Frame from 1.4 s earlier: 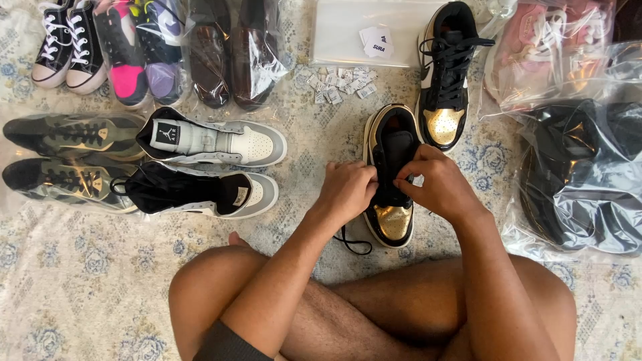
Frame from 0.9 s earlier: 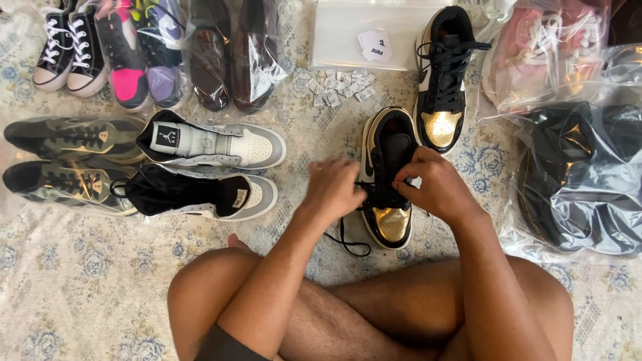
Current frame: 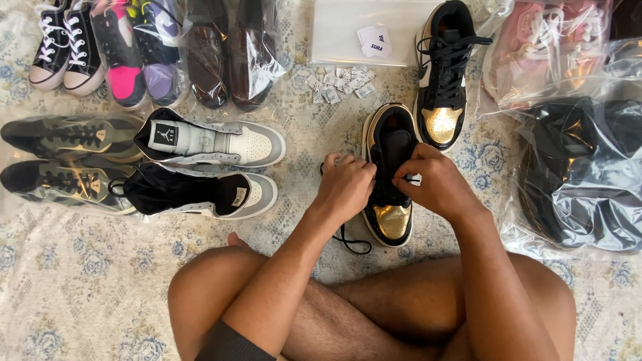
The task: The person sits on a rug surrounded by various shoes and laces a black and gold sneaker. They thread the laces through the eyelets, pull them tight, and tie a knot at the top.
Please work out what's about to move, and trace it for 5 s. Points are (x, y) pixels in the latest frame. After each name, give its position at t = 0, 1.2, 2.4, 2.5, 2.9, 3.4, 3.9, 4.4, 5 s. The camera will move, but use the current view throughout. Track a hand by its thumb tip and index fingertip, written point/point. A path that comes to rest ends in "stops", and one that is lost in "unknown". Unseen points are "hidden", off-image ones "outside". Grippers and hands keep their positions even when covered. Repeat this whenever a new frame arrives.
black shoelace: (381, 197) (397, 192) (459, 170) (460, 177) (461, 185) (429, 187) (410, 195) (362, 226) (341, 163)
left hand: (369, 177)/(370, 170) (389, 182)/(391, 193) (415, 193)/(409, 242) (412, 181)/(408, 226) (422, 209)/(392, 220) (385, 262)/(382, 269) (384, 261)/(381, 262) (292, 239)/(293, 238) (240, 142)/(248, 150)
right hand: (399, 183)/(400, 179) (428, 167)/(418, 192) (601, 126)/(582, 183) (605, 147)/(574, 198) (583, 133)/(574, 181) (492, 150)/(485, 176) (435, 201)/(423, 188) (412, 202)/(419, 209) (402, 198)/(392, 193)

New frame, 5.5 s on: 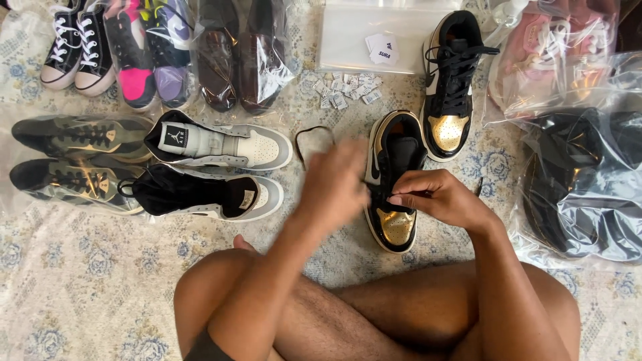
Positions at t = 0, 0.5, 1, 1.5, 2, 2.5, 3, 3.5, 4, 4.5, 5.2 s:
black shoelace: (383, 198) (389, 197) (372, 176) (339, 173) (383, 191) (404, 181) (407, 203) (402, 203) (408, 206) (392, 200) (388, 198)
left hand: (357, 185)/(364, 139) (378, 181)/(381, 177) (291, 116)/(298, 112) (207, 108)/(199, 91) (322, 132)/(326, 134) (385, 158)/(389, 152) (359, 147)/(366, 138) (370, 188)/(382, 180) (377, 183)/(375, 179) (383, 187)/(380, 183) (375, 198)/(372, 182)
right hand: (396, 202)/(386, 200) (404, 195)/(395, 195) (425, 214)/(413, 213) (428, 219)/(421, 214) (444, 189)/(426, 169) (415, 201)/(409, 209) (433, 244)/(428, 251) (420, 238)/(407, 241) (411, 212)/(406, 219) (408, 200)/(397, 188) (397, 188)/(387, 180)

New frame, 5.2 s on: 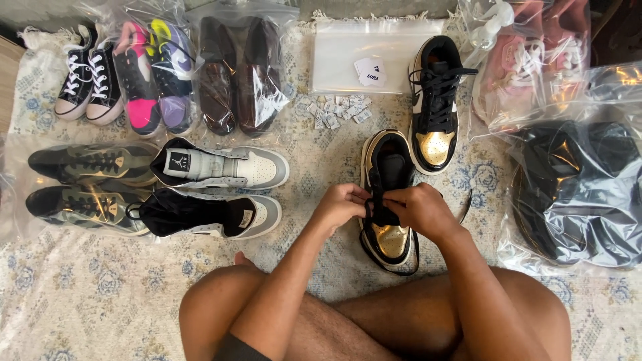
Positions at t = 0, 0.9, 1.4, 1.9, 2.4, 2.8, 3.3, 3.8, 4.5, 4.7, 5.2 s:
black shoelace: (383, 212) (385, 213) (406, 203) (408, 204) (401, 205) (381, 200) (390, 202) (407, 199) (430, 195) (429, 195) (420, 196)
left hand: (370, 212)/(368, 197) (376, 197)/(366, 196) (379, 205)/(368, 197) (392, 240)/(374, 227) (332, 188)/(348, 185) (307, 158)/(305, 136) (386, 186)/(339, 155) (384, 187)/(330, 149) (382, 189)/(343, 148) (384, 192)/(344, 150) (350, 175)/(353, 170)
right hand: (391, 202)/(381, 194) (393, 205)/(381, 196) (425, 200)/(419, 191) (426, 198)/(414, 191) (425, 201)/(415, 193) (432, 202)/(420, 193) (426, 198)/(423, 196) (457, 200)/(454, 197) (513, 195)/(511, 196) (524, 193)/(524, 195) (504, 166)/(500, 163)

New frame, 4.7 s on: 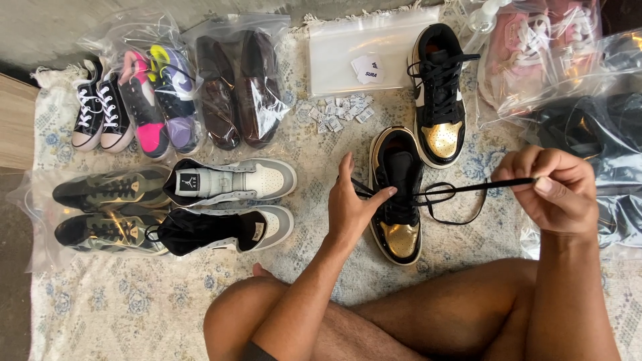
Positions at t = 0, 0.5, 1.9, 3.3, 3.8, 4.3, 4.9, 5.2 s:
black shoelace: (439, 194) (430, 195) (425, 197) (423, 200) (399, 205) (393, 205) (405, 213) (406, 215)
left hand: (393, 193)/(349, 154) (356, 180)/(359, 174) (372, 203)/(381, 166) (377, 186)/(376, 173) (379, 184)/(376, 165) (365, 177)/(366, 172) (390, 206)/(403, 197) (399, 212)/(392, 216)
right hand: (541, 185)/(541, 187) (516, 158)/(511, 156) (476, 184)/(470, 178) (462, 153)/(461, 155) (405, 205)/(399, 189) (411, 213)/(404, 210) (409, 211)/(402, 214) (411, 214)/(404, 216)

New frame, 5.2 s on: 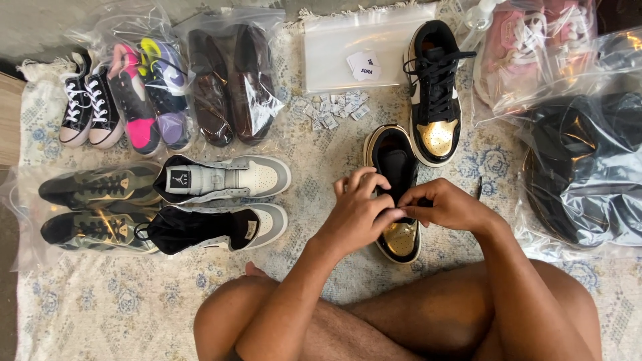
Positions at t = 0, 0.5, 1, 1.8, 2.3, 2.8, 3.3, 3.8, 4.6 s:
black shoelace: (401, 213) (392, 207) (402, 209) (419, 200) (421, 201) (419, 200) (428, 201) (424, 203) (423, 206)
left hand: (395, 210)/(388, 213) (360, 198)/(357, 202) (371, 193)/(366, 200) (373, 206)/(372, 207) (377, 208)/(380, 204) (374, 204)/(371, 200) (382, 205)/(371, 198) (391, 204)/(378, 194) (391, 196)/(381, 188)
right hand: (406, 211)/(399, 214) (412, 207)/(408, 204) (419, 205)/(422, 205) (440, 196)/(438, 205) (443, 197)/(441, 207) (444, 201)/(445, 207) (466, 197)/(470, 205) (465, 192)/(478, 207) (448, 201)/(464, 213)

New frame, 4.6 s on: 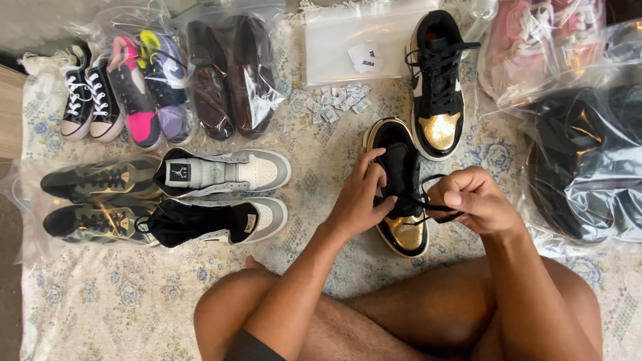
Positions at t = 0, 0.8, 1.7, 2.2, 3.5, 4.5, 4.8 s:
black and gold sneaker: (397, 189) (399, 191) (397, 188) (397, 188) (384, 192) (398, 190) (393, 190)
black shoelace: (423, 204) (431, 194) (405, 201) (406, 199) (360, 204) (403, 203) (411, 204)
left hand: (392, 193)/(381, 186) (396, 201)/(384, 186) (398, 218)/(390, 146) (398, 215)/(390, 149) (344, 255)/(323, 236) (386, 177)/(370, 156) (386, 177)/(368, 155)
right hand: (449, 199)/(465, 211) (465, 156)/(479, 183) (406, 193)/(405, 188) (410, 198)/(415, 198) (410, 193)/(398, 200) (414, 186)/(430, 192) (434, 197)/(427, 205)

